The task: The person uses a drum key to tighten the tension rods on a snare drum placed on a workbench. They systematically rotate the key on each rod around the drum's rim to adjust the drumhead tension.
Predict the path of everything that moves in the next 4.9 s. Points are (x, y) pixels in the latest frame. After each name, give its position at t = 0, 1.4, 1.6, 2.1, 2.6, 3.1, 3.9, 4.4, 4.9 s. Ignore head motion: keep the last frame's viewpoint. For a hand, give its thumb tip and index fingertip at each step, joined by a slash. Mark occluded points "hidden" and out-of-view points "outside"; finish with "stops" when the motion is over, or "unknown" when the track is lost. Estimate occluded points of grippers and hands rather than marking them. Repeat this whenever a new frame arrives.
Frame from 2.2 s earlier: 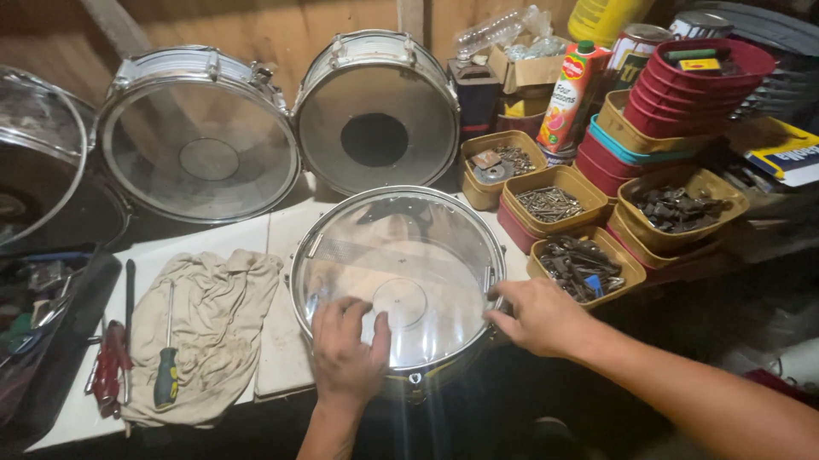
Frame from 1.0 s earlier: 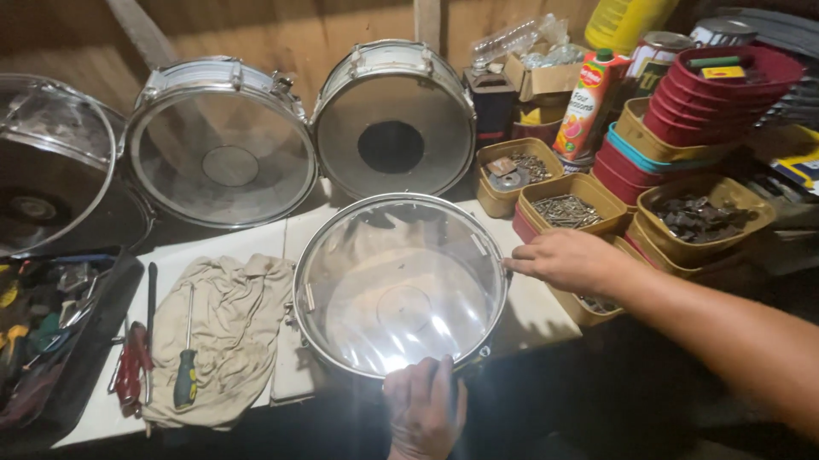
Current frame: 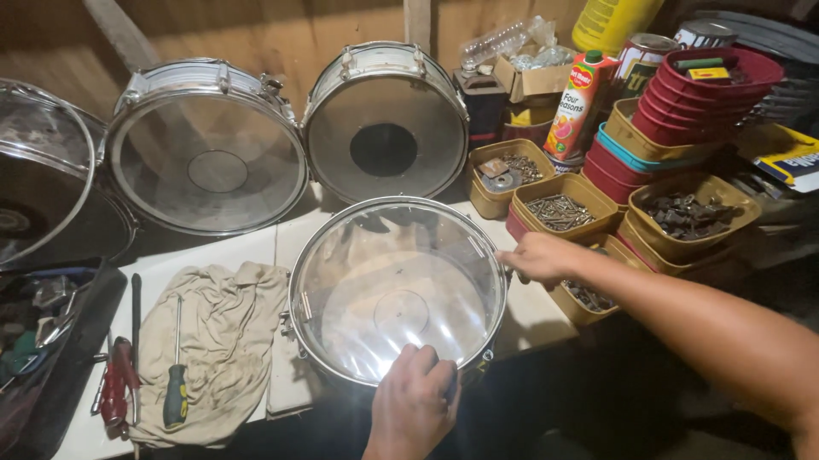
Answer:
small metal drum key: (507, 266) (500, 264) (512, 264) (503, 274) (509, 265) (525, 279) (510, 289) (509, 297) (510, 272)
left hand: (453, 371)/(440, 384) (452, 370)/(437, 387) (452, 370)/(438, 386) (453, 373)/(439, 385) (454, 375)/(440, 385) (443, 381)/(421, 387) (478, 363)/(468, 345) (448, 377)/(426, 368) (446, 359)/(424, 375)
right hand: (496, 252)/(536, 273) (489, 255)/(530, 277) (503, 255)/(516, 259) (493, 271)/(520, 265) (500, 264)/(512, 255) (529, 281)/(523, 277) (530, 296)/(512, 305) (514, 313)/(504, 296) (499, 264)/(516, 264)

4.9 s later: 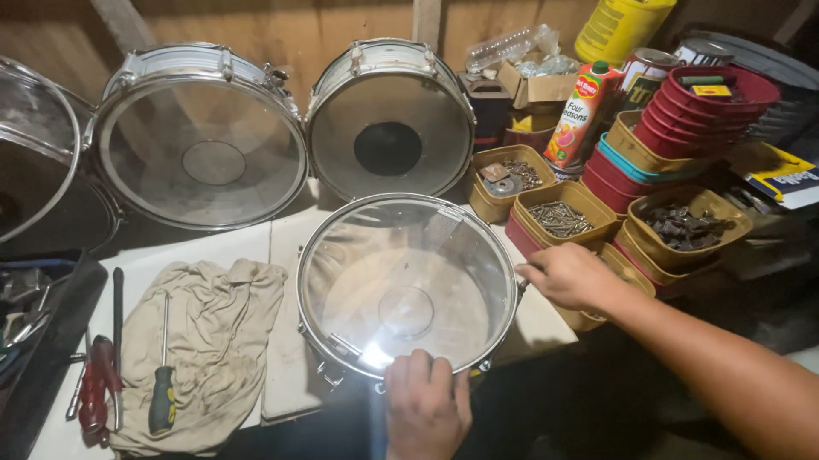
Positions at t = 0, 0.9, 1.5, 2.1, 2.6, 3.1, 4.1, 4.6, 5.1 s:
right hand: (513, 271)/(528, 272) (542, 290)/(511, 282) (505, 259)/(546, 282) (509, 260)/(548, 282) (506, 266)/(541, 280) (512, 285)/(541, 279) (539, 279)/(513, 260) (510, 257)/(544, 276) (507, 282)/(541, 277)

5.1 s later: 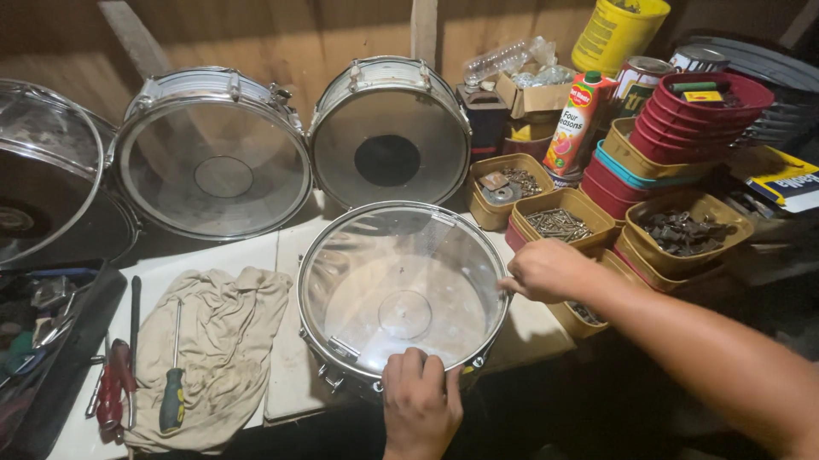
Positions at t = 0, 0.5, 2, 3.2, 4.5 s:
snare drum with clear head: (403, 295) (402, 314) stops
small metal drum key: (508, 287) (505, 249) stops
left hand: (459, 364)/(437, 381) (505, 402)/(491, 389) (432, 407)/(406, 407) stops
right hand: (498, 287)/(532, 282) (500, 232)/(503, 252) (493, 238)/(516, 261) (496, 265)/(504, 252) (514, 265)/(493, 246)

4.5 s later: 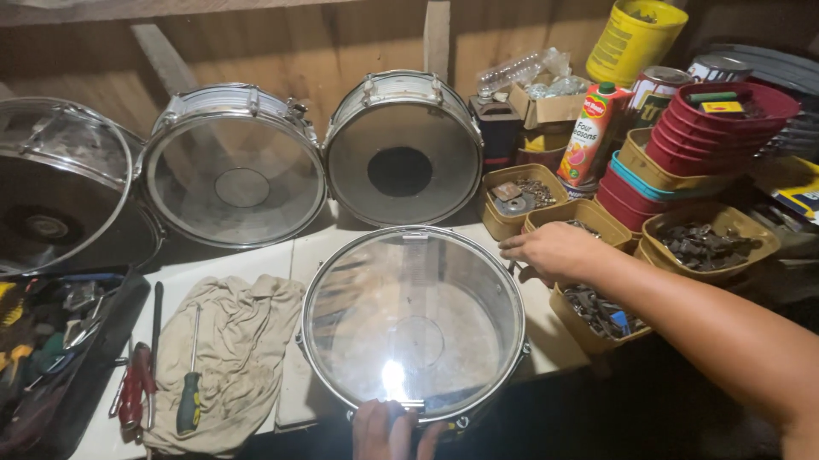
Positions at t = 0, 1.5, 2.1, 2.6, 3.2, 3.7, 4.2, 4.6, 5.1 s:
snare drum with clear head: (412, 326) (427, 322) (440, 322) (439, 322) (431, 324) (428, 323) (412, 306) stops
small metal drum key: (513, 262) (581, 356) (580, 427) (576, 421) (588, 424) (585, 407) (562, 397) (571, 400) (550, 396)
left hand: (445, 419)/(413, 417) (378, 405)/(384, 383) (442, 424)/(430, 405) (452, 389)/(432, 352) (410, 357)/(405, 327) (398, 432)/(359, 407) (495, 368)/(475, 370) (459, 384)/(442, 375) (438, 392)/(428, 375)
right hand: (525, 276)/(504, 256) (571, 362)/(568, 358) (578, 429)/(575, 432) (575, 425)/(570, 427) (587, 425)/(582, 426) (584, 411)/(575, 407) (562, 400)/(555, 395) (573, 400)/(565, 396) (552, 397)/(545, 391)

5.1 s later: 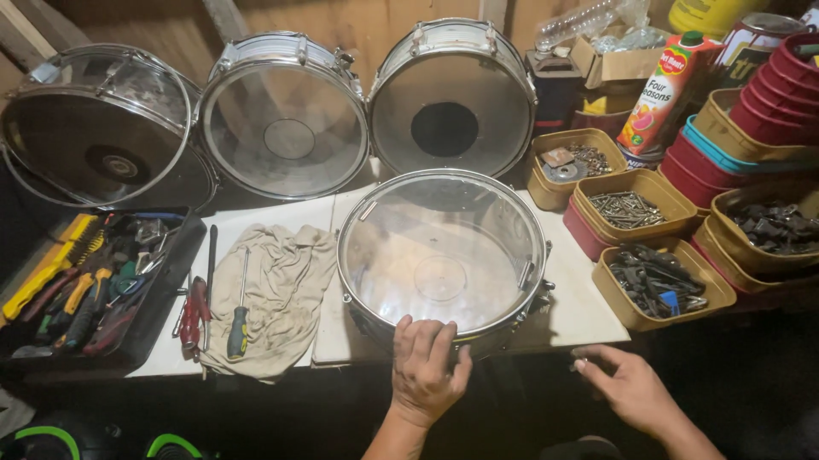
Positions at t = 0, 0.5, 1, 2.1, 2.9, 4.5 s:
snare drum with clear head: (442, 258) (442, 258) (442, 257) (440, 265) (473, 283) (448, 282)
small metal drum key: (577, 365) (583, 376) (582, 379) (580, 392) (588, 389) (619, 322)
left hand: (462, 345)/(454, 326) (462, 345)/(455, 326) (463, 346)/(455, 326) (422, 378)/(431, 369) (494, 405)/(501, 391) (407, 419)/(392, 410)
right hand: (580, 366)/(573, 360) (584, 377)/(578, 373) (583, 380)/(577, 375) (581, 391)/(574, 386) (586, 392)/(578, 386) (622, 324)/(614, 314)

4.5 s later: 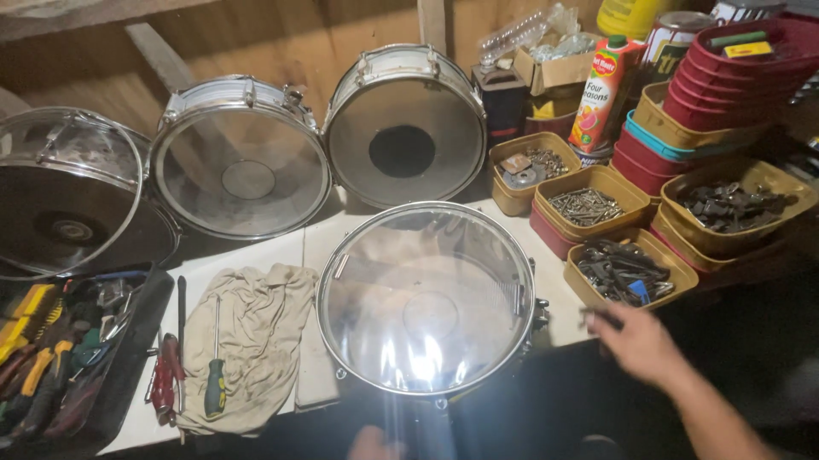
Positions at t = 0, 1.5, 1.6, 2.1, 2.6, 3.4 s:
small metal drum key: (589, 318) hidden (479, 199) hidden hidden (477, 200)
left hand: (399, 447)/(384, 440) (404, 338)/(396, 322) stops
right hand: (591, 320)/(584, 311) (474, 191)/(489, 195) (468, 183)/(496, 195) (476, 189)/(492, 197) (461, 193)/(491, 196) (465, 186)/(497, 201)

